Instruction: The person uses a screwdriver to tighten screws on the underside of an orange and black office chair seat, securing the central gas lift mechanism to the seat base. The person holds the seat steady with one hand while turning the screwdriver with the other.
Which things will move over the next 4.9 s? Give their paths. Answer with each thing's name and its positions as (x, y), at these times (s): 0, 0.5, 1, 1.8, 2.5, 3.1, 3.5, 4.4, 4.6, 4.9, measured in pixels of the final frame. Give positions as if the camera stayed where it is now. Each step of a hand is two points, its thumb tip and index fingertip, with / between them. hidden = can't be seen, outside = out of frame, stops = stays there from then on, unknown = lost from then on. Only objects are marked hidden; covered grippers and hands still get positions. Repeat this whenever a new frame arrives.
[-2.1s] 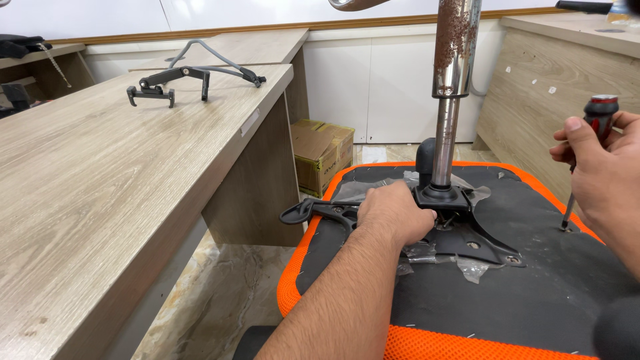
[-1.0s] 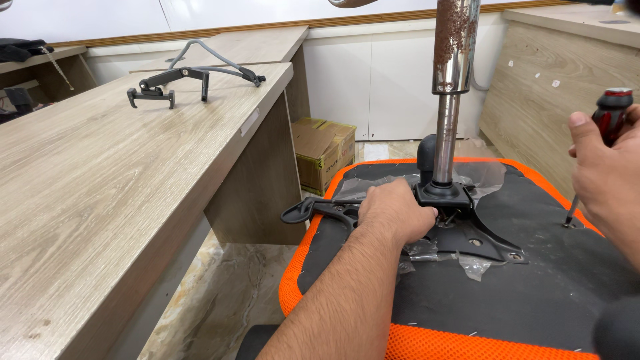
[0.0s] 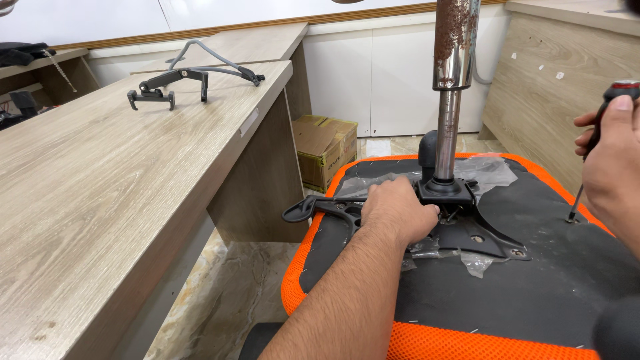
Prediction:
red and black screwdriver: (594, 146) (587, 149) (590, 149) (595, 148) (579, 147) (572, 153) (586, 155) (540, 147) (535, 148) (535, 149)
left hand: (438, 213)/(405, 195) (438, 211)/(406, 197) (456, 216)/(450, 213) (493, 235)/(456, 235) (485, 234)/(455, 236) (462, 229)/(458, 222) (453, 223)/(457, 205) (435, 186)/(444, 177) (436, 186)/(445, 175) (447, 192)/(450, 179)
right hand: (614, 105)/(598, 111) (601, 106)/(592, 111) (589, 107)/(594, 110) (610, 108)/(590, 120) (575, 111)/(577, 109) (573, 113)/(579, 110) (628, 114)/(599, 123) (597, 108)/(573, 125) (590, 111)/(565, 126) (590, 109)/(568, 125)

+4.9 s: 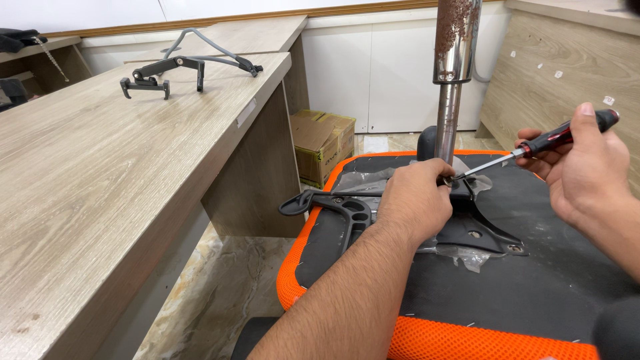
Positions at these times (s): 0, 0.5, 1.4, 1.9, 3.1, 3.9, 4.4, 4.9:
red and black screwdriver: (535, 146) (545, 141) (534, 144) (540, 143) (489, 162) (473, 163) (459, 180) (465, 183)
screw with washer: (446, 181) (448, 182) (445, 191) (452, 201) (413, 183) hidden hidden hidden
left hand: (446, 188)/(450, 175) (447, 191)/(449, 179) (441, 202)/(445, 183) (452, 210)/(458, 196) (406, 192)/(405, 176) (396, 160)/(398, 165) (379, 157)/(382, 167) (386, 161)/(384, 181)
right hand: (591, 106)/(568, 122) (608, 107)/(580, 117) (559, 104)/(551, 134) (579, 101)/(559, 92) (519, 140)/(523, 142) (503, 162)/(501, 161) (477, 196)/(484, 182) (488, 181)/(493, 192)

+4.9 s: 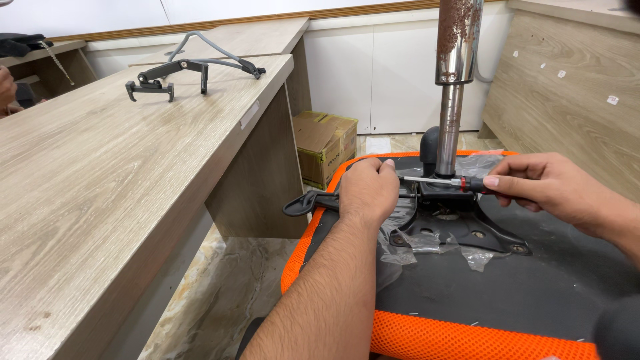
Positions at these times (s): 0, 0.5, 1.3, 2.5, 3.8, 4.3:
red and black screwdriver: (468, 183) (476, 171) (479, 173) (477, 171) (470, 171) (466, 177)
right hand: (491, 180)/(496, 192) (508, 159)/(500, 157) (526, 137)/(503, 155) (525, 138)/(505, 144) (517, 147)/(501, 150) (501, 154)/(495, 160)

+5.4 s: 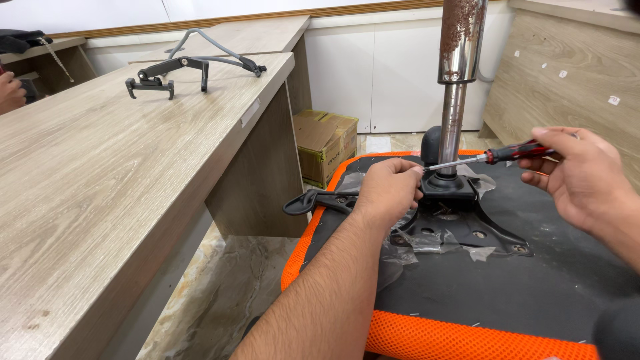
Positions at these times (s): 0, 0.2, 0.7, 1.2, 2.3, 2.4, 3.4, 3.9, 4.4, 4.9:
red and black screwdriver: (497, 155) (522, 149) (551, 149) (554, 153) (548, 163) (546, 163) (562, 160) (592, 131) (592, 151) (590, 157)
screw with washer: (422, 171) (433, 180) (461, 196) hidden (541, 250) (572, 275) hidden hidden hidden hidden
left hand: (418, 168)/(424, 174) (446, 188)/(442, 174) (472, 206)/(464, 196) (462, 209)/(459, 200) (552, 242)/(526, 231) (588, 269)/(563, 251) (613, 297)/(617, 277) (615, 271)/(610, 268) (613, 272)/(608, 272) (614, 269)/(606, 270)
right hand: (543, 127)/(546, 135) (570, 109)/(565, 129) (602, 103)/(587, 125) (608, 104)/(598, 117) (606, 126)/(589, 143) (605, 128)/(585, 146) (637, 116)/(616, 126) outside/(597, 54) (609, 48)/(550, 72) (606, 56)/(540, 84)

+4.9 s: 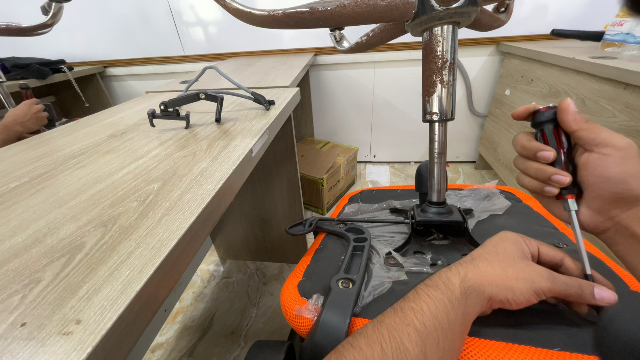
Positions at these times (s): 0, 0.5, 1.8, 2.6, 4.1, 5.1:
screw with washer: hidden (598, 312) (601, 322) (601, 322) (604, 296) (599, 301)
left hand: (598, 294)/(592, 296) (596, 289)/(583, 291) (605, 289)/(584, 282) (604, 289)/(585, 282) (600, 324)/(591, 297) (594, 324)/(597, 305)
right hand: (575, 100)/(520, 122) (580, 96)/(528, 122) (560, 97)/(518, 123) (567, 102)/(529, 117) (554, 110)/(502, 124) (566, 108)/(534, 113)

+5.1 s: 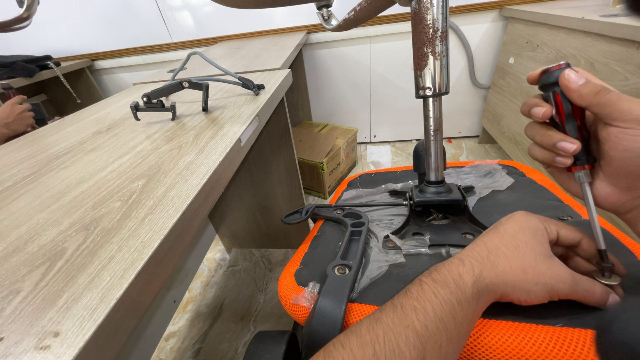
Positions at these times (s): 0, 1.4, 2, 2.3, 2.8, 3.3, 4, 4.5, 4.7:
red and black screwdriver: (580, 165) (585, 165) (586, 164) (587, 166) (586, 164) (564, 171) (564, 172) (570, 168) (573, 168)
screw with washer: (607, 278) (608, 287) (607, 287) (609, 287) (602, 286) stops
left hand: (601, 302)/(604, 282) (616, 268)/(595, 266) (608, 265)/(598, 262) (610, 265)/(599, 264) (607, 262)/(593, 266) (605, 267)/(596, 267) (605, 268)/(591, 269) (603, 267)/(585, 264) (605, 265)/(586, 263)
right hand: (573, 75)/(537, 83) (588, 46)/(537, 84) (596, 49)/(545, 95) (562, 41)/(559, 88) (574, 42)/(545, 88) (532, 74)/(522, 106) (525, 83)/(520, 103) (559, 74)/(531, 100) (550, 73)/(543, 89)

